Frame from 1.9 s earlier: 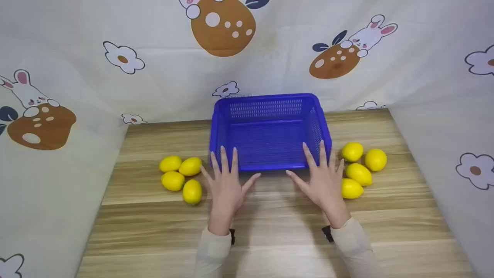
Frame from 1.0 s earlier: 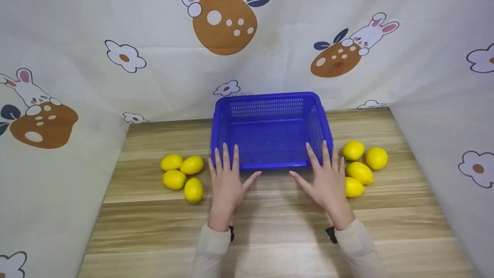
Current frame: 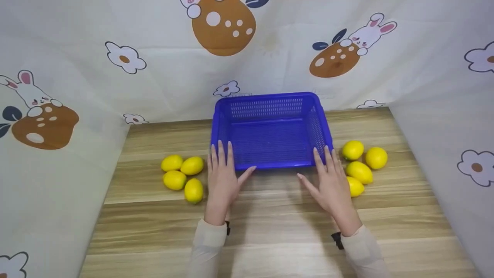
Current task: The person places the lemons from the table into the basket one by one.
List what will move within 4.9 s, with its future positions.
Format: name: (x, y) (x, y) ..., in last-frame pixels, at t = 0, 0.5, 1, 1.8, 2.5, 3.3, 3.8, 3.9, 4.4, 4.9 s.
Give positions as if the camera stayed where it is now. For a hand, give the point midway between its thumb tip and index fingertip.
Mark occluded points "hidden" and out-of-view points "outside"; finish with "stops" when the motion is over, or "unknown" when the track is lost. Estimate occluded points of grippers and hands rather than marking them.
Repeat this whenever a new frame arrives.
right hand: (305, 164) (309, 168) (316, 170) (323, 173) (323, 181) (332, 187) (344, 189) stops

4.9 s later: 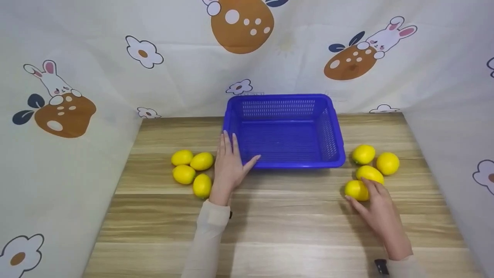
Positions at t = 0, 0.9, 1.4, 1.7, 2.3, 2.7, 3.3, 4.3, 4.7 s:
yellow lemon: (357, 190) (352, 191) (349, 190) (347, 189) (346, 189) (345, 189) (345, 186) (337, 182) (338, 181)
right hand: (353, 190) (346, 189) (344, 190) (345, 190) (345, 190) (344, 189) (343, 185) (339, 178) (339, 177)

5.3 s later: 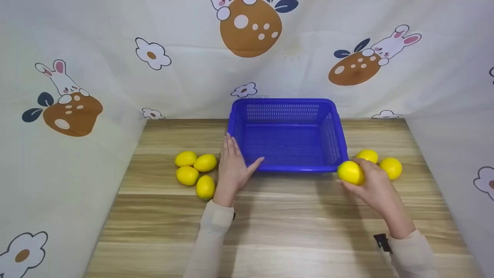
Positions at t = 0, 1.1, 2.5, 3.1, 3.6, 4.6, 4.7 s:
yellow lemon: (350, 172) (349, 160) (342, 150) (339, 144) (336, 138) (327, 133) (326, 132)
right hand: (343, 173) (336, 159) (331, 147) (328, 140) (324, 135) (317, 128) (316, 127)

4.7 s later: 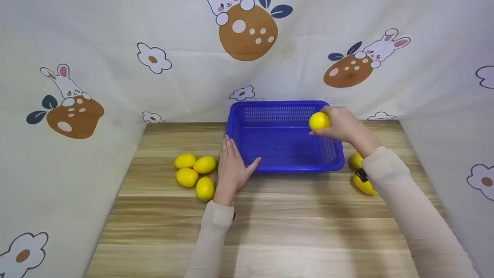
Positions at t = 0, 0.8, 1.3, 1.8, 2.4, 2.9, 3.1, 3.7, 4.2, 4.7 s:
yellow lemon: (320, 121) (316, 117) (272, 125) stops
right hand: (313, 127) (308, 124) (307, 121) (310, 125) (318, 130) (322, 135) (323, 137) (328, 145) (331, 151) (334, 156)

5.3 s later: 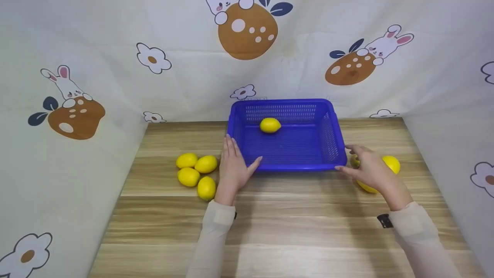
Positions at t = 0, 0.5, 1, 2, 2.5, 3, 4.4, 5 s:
right hand: (338, 159) (339, 163) (342, 167) (354, 173) (358, 174) (360, 175) (358, 180) (358, 181)

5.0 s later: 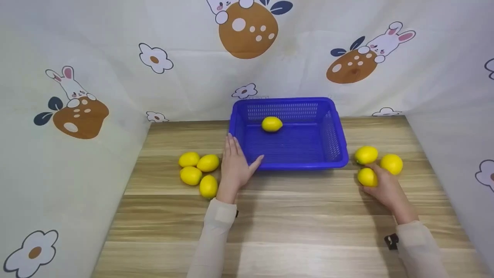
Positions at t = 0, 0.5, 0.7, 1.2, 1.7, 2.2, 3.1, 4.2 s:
yellow lemon: (367, 177) (367, 177) (367, 177) (366, 176) (367, 175) (367, 173) (369, 166) (370, 157)
right hand: (361, 179) (361, 179) (362, 178) (360, 178) (361, 177) (362, 175) (363, 168) (362, 160)

